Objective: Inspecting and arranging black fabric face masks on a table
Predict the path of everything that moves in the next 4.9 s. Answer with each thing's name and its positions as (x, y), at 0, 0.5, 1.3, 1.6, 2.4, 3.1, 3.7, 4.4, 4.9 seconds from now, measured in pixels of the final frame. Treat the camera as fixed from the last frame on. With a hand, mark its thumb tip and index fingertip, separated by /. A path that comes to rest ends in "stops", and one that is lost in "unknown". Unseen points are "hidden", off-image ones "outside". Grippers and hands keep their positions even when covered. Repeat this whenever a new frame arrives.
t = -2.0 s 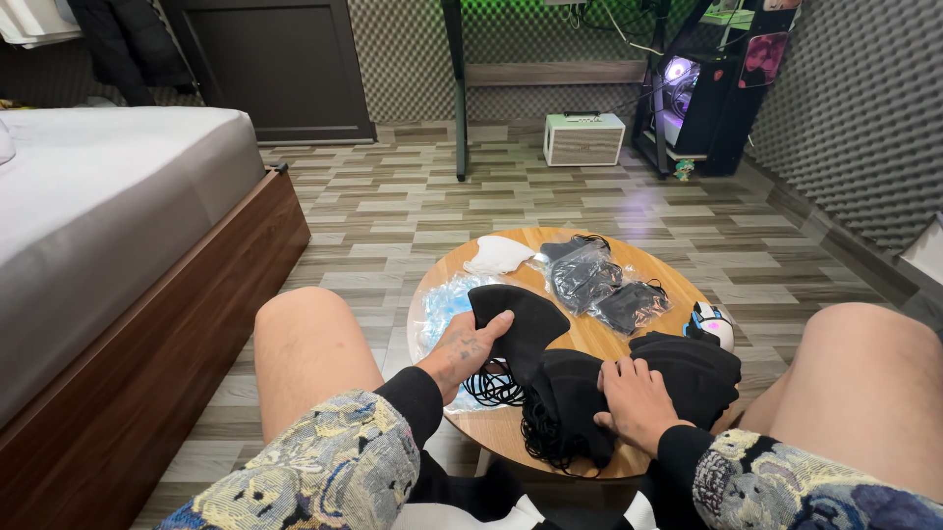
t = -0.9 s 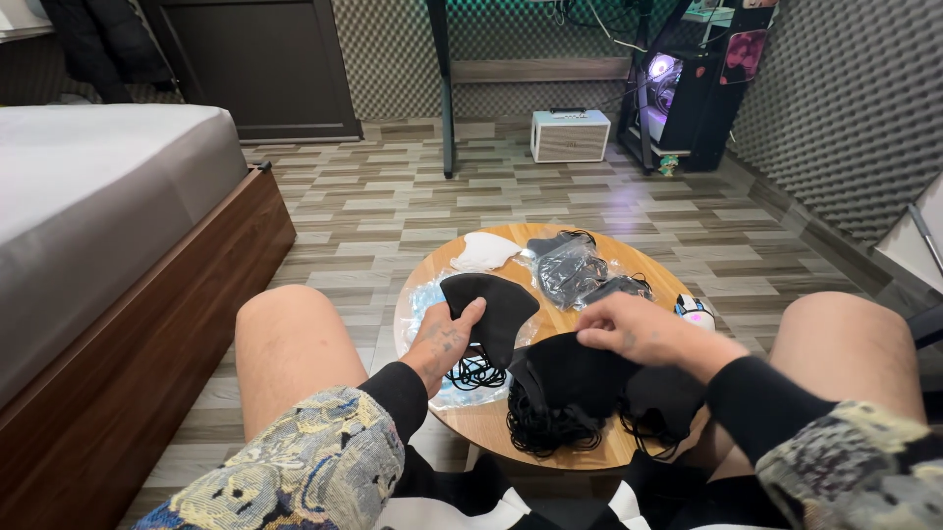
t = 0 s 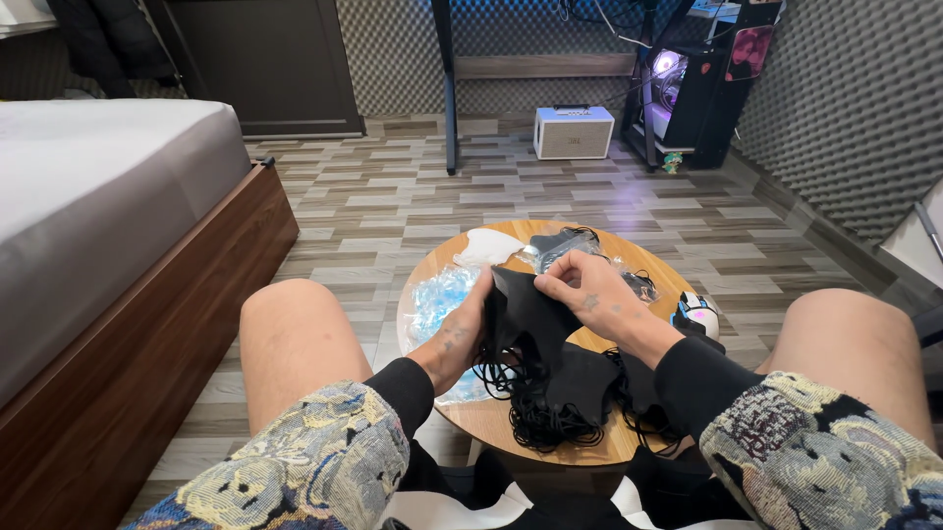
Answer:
stack of black face masks: (525, 319) (530, 311) (533, 315) (509, 308) (497, 302) (499, 304) (497, 299) (526, 319) (539, 319)
black face mask: hidden hidden hidden (566, 382) (551, 375) (568, 355) (533, 325) (530, 318) hidden
left hand: (499, 259)/(518, 304) (502, 267)/(510, 289) (533, 302)/(531, 320) (502, 298)/(498, 320) (484, 301)/(486, 315) (493, 297)/(488, 321) (514, 309)/(510, 325) (507, 251)/(519, 300) (506, 273)/(506, 286)
right hand: (537, 284)/(547, 285) (557, 272)/(548, 283) (554, 278)/(541, 281) (568, 300)/(567, 316) (582, 383)/(584, 356) (587, 330)/(578, 327) (548, 300)/(547, 289) (548, 292)/(556, 289) (563, 285)/(553, 297)

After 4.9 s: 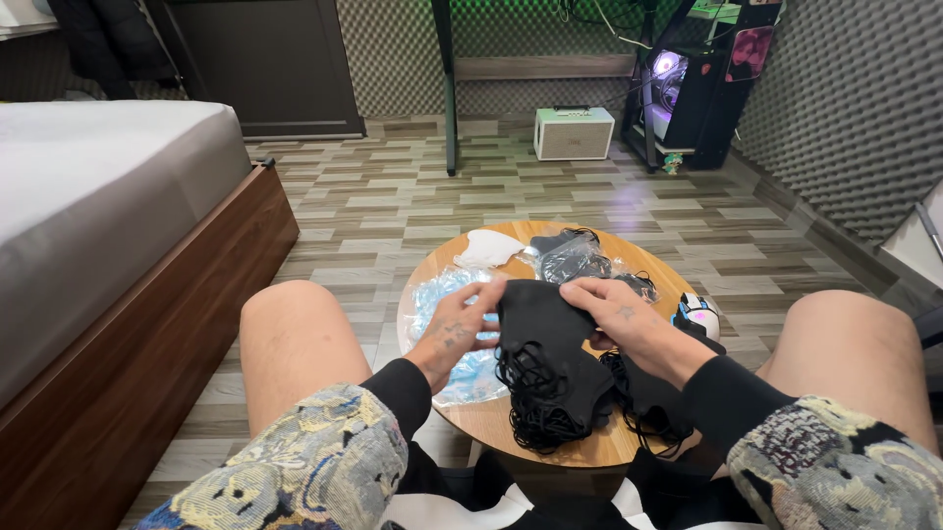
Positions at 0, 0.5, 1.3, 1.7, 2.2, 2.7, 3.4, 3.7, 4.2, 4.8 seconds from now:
stack of black face masks: (541, 322) (544, 326) (499, 307) (506, 313) (507, 318) (508, 316) (498, 302) (514, 310) (527, 318) (540, 317)
black face mask: hidden hidden (557, 382) (557, 382) (557, 383) (568, 382) (544, 336) (533, 316) (532, 318) hidden
left hand: (508, 277)/(507, 289) (500, 273)/(504, 276) (485, 298)/(483, 319) (494, 315)/(499, 323) (495, 317)/(500, 324) (495, 309)/(493, 325) (503, 308)/(499, 323) (522, 310)/(520, 325) (514, 270)/(519, 307) (498, 267)/(501, 263)
right hand: (564, 289)/(554, 301) (564, 301)/(549, 308) (572, 340)/(575, 336) (580, 395)/(580, 358) (584, 395)/(588, 366) (592, 361)/(593, 357) (571, 307)/(569, 308) (562, 294)/(563, 281) (560, 292)/(561, 296) (563, 283)/(550, 295)

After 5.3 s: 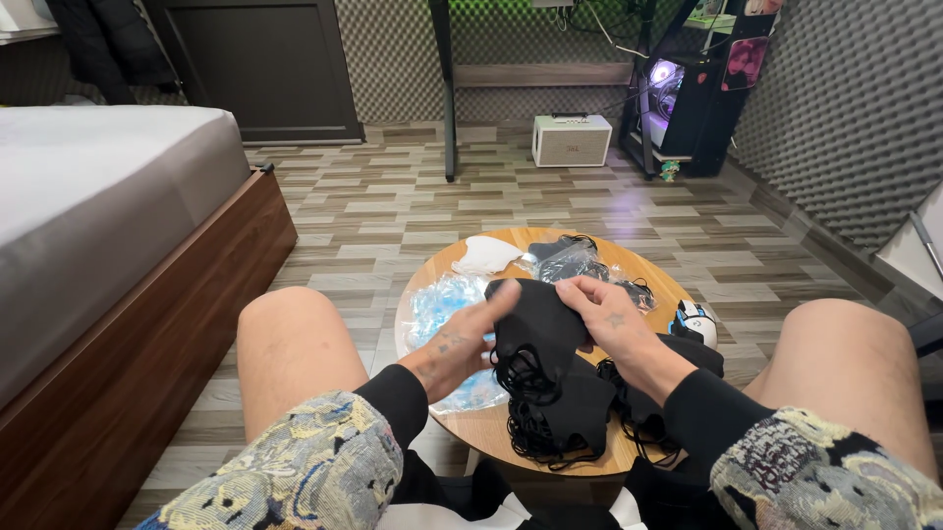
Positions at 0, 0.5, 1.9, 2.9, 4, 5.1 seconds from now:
stack of black face masks: (536, 324) (510, 310) (501, 308) (518, 315) (534, 321) (505, 315)
black face mask: (579, 403) (579, 403) (576, 411) (533, 319) hidden hidden
left hand: (512, 283)/(522, 307) (500, 303)/(500, 322) (491, 299)/(491, 318) (495, 274)/(512, 309) (492, 274)/(497, 273) (501, 307)/(494, 325)
right hand: (556, 284)/(547, 296) (578, 303)/(567, 325) (588, 377)/(590, 377) (556, 303)/(558, 299) (553, 295)/(558, 316) (568, 373)/(575, 356)

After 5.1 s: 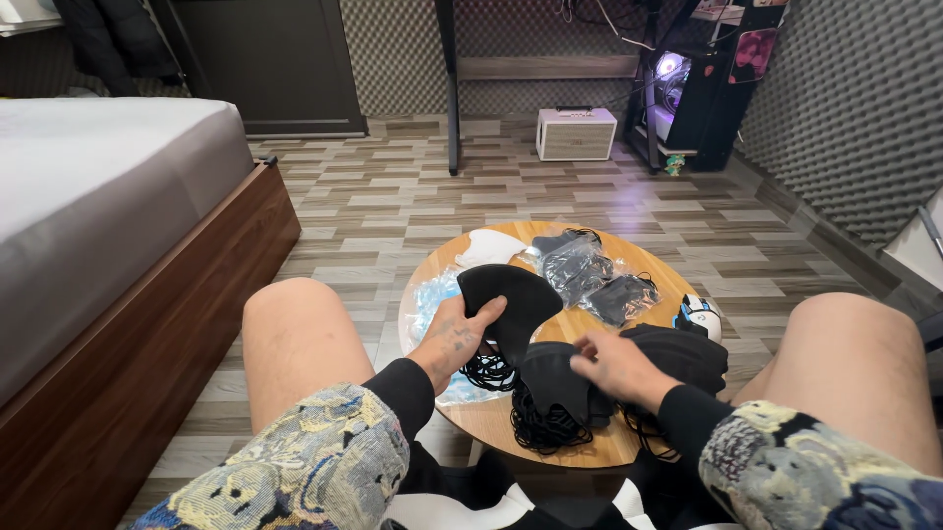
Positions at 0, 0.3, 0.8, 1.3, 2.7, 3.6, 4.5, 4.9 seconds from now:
stack of black face masks: (511, 303) (512, 305) (512, 307) (514, 310) (521, 308) (536, 317) (552, 322) (556, 302)
black face mask: (558, 378) (558, 378) (558, 378) (559, 379) (534, 314) hidden hidden hidden
left hand: (507, 295)/(500, 314) (507, 299)/(501, 317) (508, 300)/(502, 319) (509, 301)/(503, 320) (528, 313)/(521, 323) (530, 295)/(529, 313) (538, 321)/(539, 320) (529, 310)/(525, 317)
right hand: (572, 363)/(580, 347) (575, 397)/(581, 357) (578, 407)/(587, 358) (586, 410)/(590, 361) (573, 297)/(572, 285) (559, 279)/(554, 296) (570, 283)/(571, 298) (557, 300)/(566, 305)

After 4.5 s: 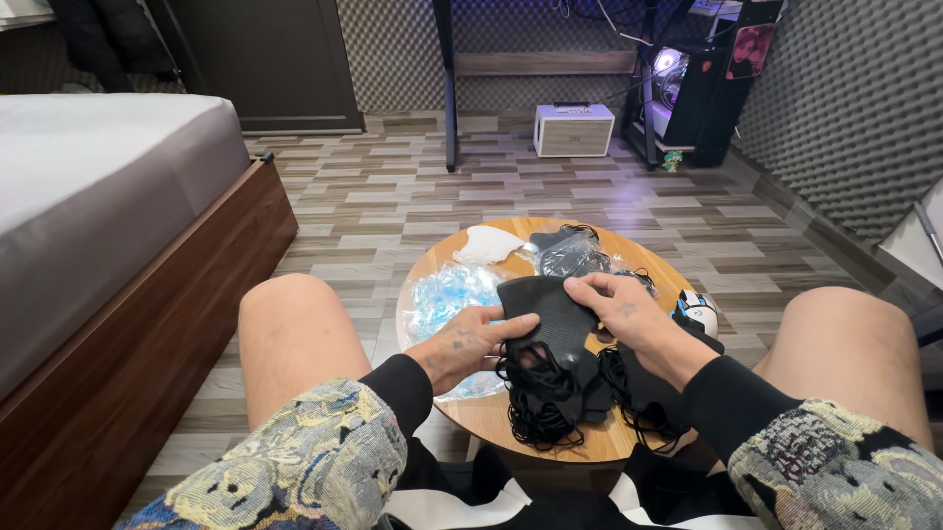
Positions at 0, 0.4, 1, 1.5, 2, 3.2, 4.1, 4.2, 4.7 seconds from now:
stack of black face masks: (545, 319) (550, 299) (612, 312) (610, 316) (589, 311) (633, 304) (625, 277) (624, 276) (619, 317)
clear plastic bag: hidden hidden (456, 330) (458, 331) (488, 322) (525, 353) (537, 343) (536, 342) (555, 353)
left hand: (531, 319)/(532, 318) (522, 308)/(519, 315) (421, 382)/(418, 363) (451, 355)/(443, 352) (466, 261)/(458, 276) (533, 313)/(528, 315) (562, 312)/(551, 295) (561, 314)/(552, 294) (582, 332)/(578, 313)
right hand: (564, 281)/(565, 295) (550, 297)/(559, 302) (615, 310)/(624, 320) (615, 314)/(620, 325) (609, 297)/(589, 320) (630, 309)/(634, 315) (639, 278)/(632, 277) (638, 279)/(632, 280) (618, 317)/(636, 318)

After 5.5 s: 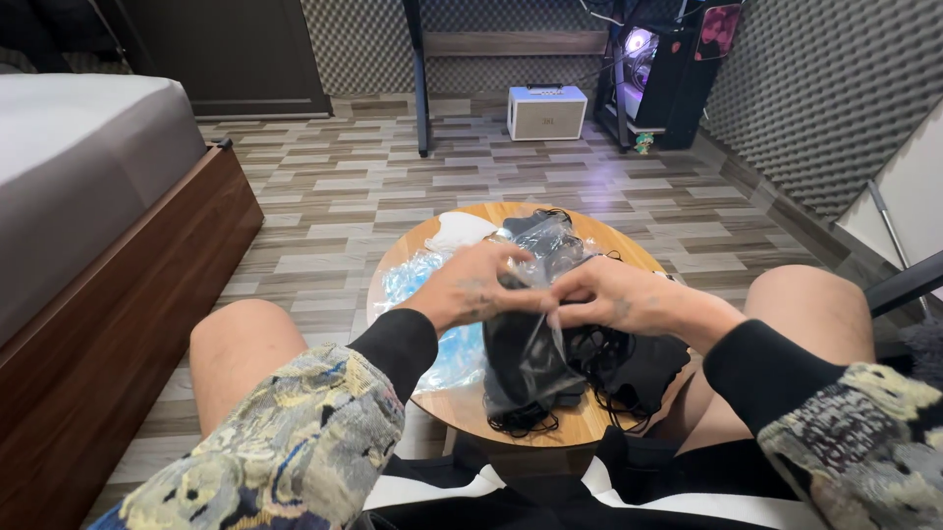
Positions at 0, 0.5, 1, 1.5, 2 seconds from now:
stack of black face masks: (528, 339) (542, 311) (517, 292) (523, 291) (569, 294)
clear plastic bag: (528, 339) (535, 308) (526, 291) (523, 285) (563, 300)
left hand: (552, 301)/(533, 260) (503, 290)/(491, 291) (513, 280)/(496, 291) (490, 280)/(499, 289) (528, 320)/(534, 317)
right hand: (562, 321)/(561, 323) (581, 303)/(581, 302) (568, 288)/(567, 295) (562, 330)/(540, 339) (613, 291)/(604, 293)

